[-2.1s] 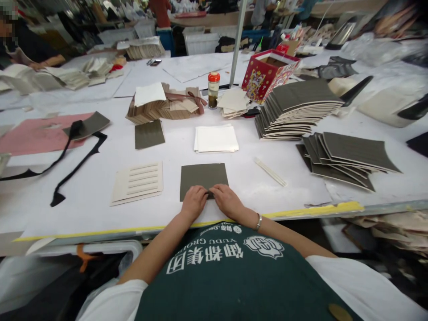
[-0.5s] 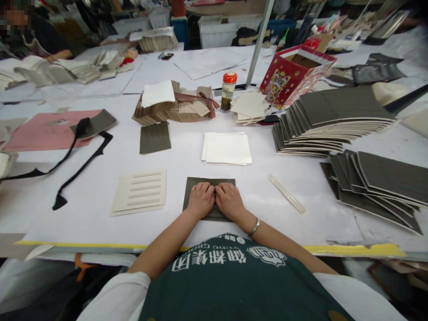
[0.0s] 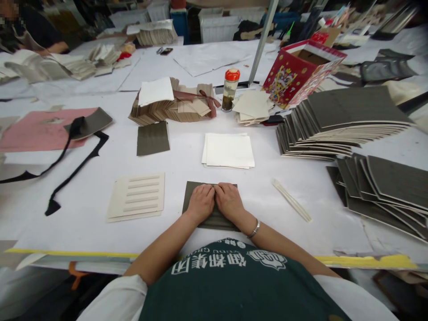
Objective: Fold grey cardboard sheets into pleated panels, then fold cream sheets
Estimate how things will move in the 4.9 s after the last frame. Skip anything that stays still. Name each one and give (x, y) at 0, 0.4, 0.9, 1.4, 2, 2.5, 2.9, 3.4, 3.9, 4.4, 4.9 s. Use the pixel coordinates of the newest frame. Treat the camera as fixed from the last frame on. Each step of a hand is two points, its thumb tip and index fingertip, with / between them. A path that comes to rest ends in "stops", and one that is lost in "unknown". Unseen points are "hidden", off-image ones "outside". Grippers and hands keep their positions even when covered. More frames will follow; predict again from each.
grey cardboard sheet: (211, 204) (213, 206) (212, 204) (224, 207) (224, 207) (224, 207) (224, 207) (225, 205) (223, 204) (221, 204) (206, 209)
cream flat creasing tool: (292, 201) (292, 201) (292, 201) (275, 180) (249, 179) (256, 206) (212, 191) (223, 224) (254, 224) (298, 218) (221, 195)
left hand: (212, 197)/(216, 191) (201, 195)/(202, 187) (198, 193)/(198, 185) (218, 208)/(212, 192) (218, 206)/(213, 189) (198, 200)/(203, 190) (199, 204)/(204, 191) (203, 204)/(204, 191) (220, 218)/(218, 201) (256, 219)/(247, 199) (220, 243)/(225, 236)
right hand: (218, 193)/(215, 188) (234, 194)/(229, 189) (245, 225)/(234, 216) (275, 186)/(273, 192) (244, 178)/(246, 181) (246, 208)/(242, 206) (209, 197)/(211, 198) (216, 228)/(214, 227) (249, 224)/(244, 225) (286, 219)/(284, 217) (225, 203)/(229, 200)

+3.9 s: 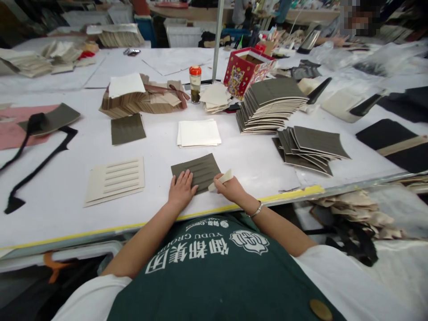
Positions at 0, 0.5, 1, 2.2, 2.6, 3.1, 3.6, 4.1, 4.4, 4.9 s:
grey cardboard sheet: (197, 174) (195, 176) (183, 179) (191, 181) hidden hidden hidden hidden (191, 182) (191, 182)
cream flat creasing tool: (221, 181) (251, 171) (194, 168) (200, 159) (207, 177) (204, 179) (202, 180) (185, 162) (190, 175) (192, 177)
left hand: (195, 185)/(193, 174) (223, 180)/(217, 168) (196, 201)/(200, 198) (188, 196)/(179, 175) unknown
right hand: (216, 181)/(214, 184) (243, 173)/(242, 173) (198, 173)/(202, 171) (194, 163)/(193, 165) (205, 181)/(204, 185) (201, 181)/(200, 183) (199, 182)/(199, 187) (183, 164)/(183, 167) (188, 180)/(189, 183) (188, 182)/(188, 187)

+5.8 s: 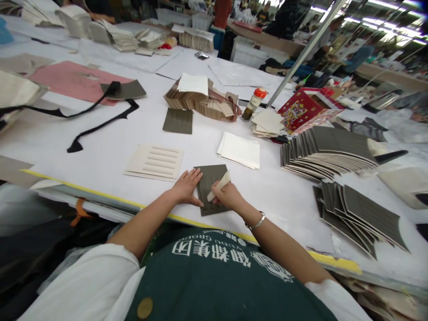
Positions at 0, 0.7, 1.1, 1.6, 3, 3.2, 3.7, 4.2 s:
grey cardboard sheet: (213, 188) (218, 188) (217, 186) (215, 189) (371, 201) stops
cream flat creasing tool: (219, 185) (213, 183) (209, 186) (255, 200) hidden (300, 197) stops
cream ribbed sheet: (154, 161) (154, 161) (154, 161) (154, 161) (155, 163) (156, 161) (215, 186) (217, 191)
grey cardboard sheet with white backing: (239, 150) (239, 150) (239, 150) (239, 150) (239, 150) (241, 146) (239, 144) (248, 142)
left hand: (202, 204)/(202, 174) (195, 188)/(200, 170) (191, 181)/(200, 171) (214, 172)/(205, 165) (167, 178)/(165, 169) (164, 172)/(165, 170) (222, 204)/(228, 198) (234, 158)/(231, 144)
right hand: (213, 189)/(211, 194) (207, 188)/(205, 193) (203, 189)/(202, 193) (249, 202)/(246, 202) (280, 184)/(281, 183) (240, 161)/(240, 155) (245, 143)/(243, 149) (265, 134)/(259, 139)

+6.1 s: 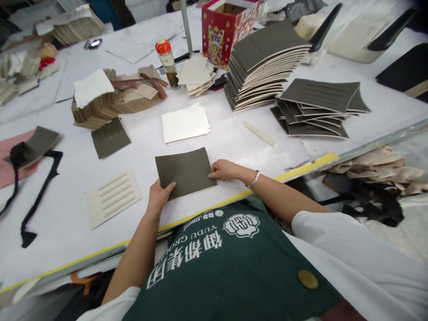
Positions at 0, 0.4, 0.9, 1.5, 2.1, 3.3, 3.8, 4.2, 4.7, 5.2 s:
left hand: (175, 183)/(170, 177) (176, 183)/(170, 177) (176, 183)/(171, 178) (176, 183)/(171, 177) (174, 188)/(172, 184) (170, 195)/(167, 191) (211, 194)/(217, 187) (213, 192)/(216, 189) (215, 182)/(213, 182) (215, 183)/(213, 182)
right hand: (210, 177)/(216, 179) (212, 177)/(216, 179) (213, 178)/(216, 180) (213, 178)/(215, 179) (212, 179)/(216, 180) (211, 181)/(216, 181) (212, 179)/(216, 180) (209, 171)/(215, 171) (210, 164)/(212, 164) (208, 156)/(209, 157)

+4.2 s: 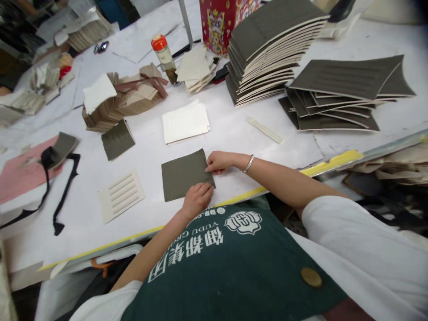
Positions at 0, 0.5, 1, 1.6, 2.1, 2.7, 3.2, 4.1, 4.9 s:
left hand: (211, 194)/(214, 190) (213, 183)/(212, 183) (214, 185)/(212, 184) (214, 184)/(213, 182) (191, 206)/(196, 195) (177, 199)/(178, 198) (187, 192)/(179, 188) (173, 177)/(168, 179) (185, 168)/(186, 164)
right hand: (207, 172)/(213, 173) (208, 165)/(210, 165) (206, 156)/(208, 157) (204, 155)/(209, 154) (207, 198)/(203, 196) (209, 190)/(204, 188) (200, 188)/(202, 183) (195, 172)/(201, 169) (187, 166)/(186, 164)

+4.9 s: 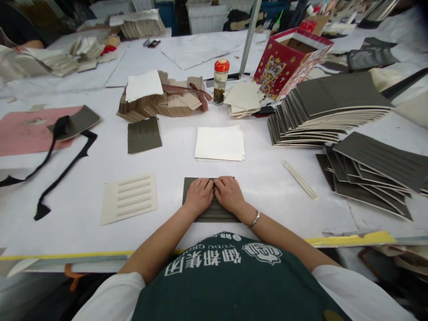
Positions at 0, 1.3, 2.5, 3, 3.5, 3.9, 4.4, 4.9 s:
cream flat creasing tool: (300, 179) hidden (240, 179) (232, 223) (240, 235) (248, 168) (243, 172) (242, 169)
left hand: (213, 189)/(213, 184) (205, 193)/(198, 179) (202, 197)/(197, 182) (193, 197)/(196, 185) stops

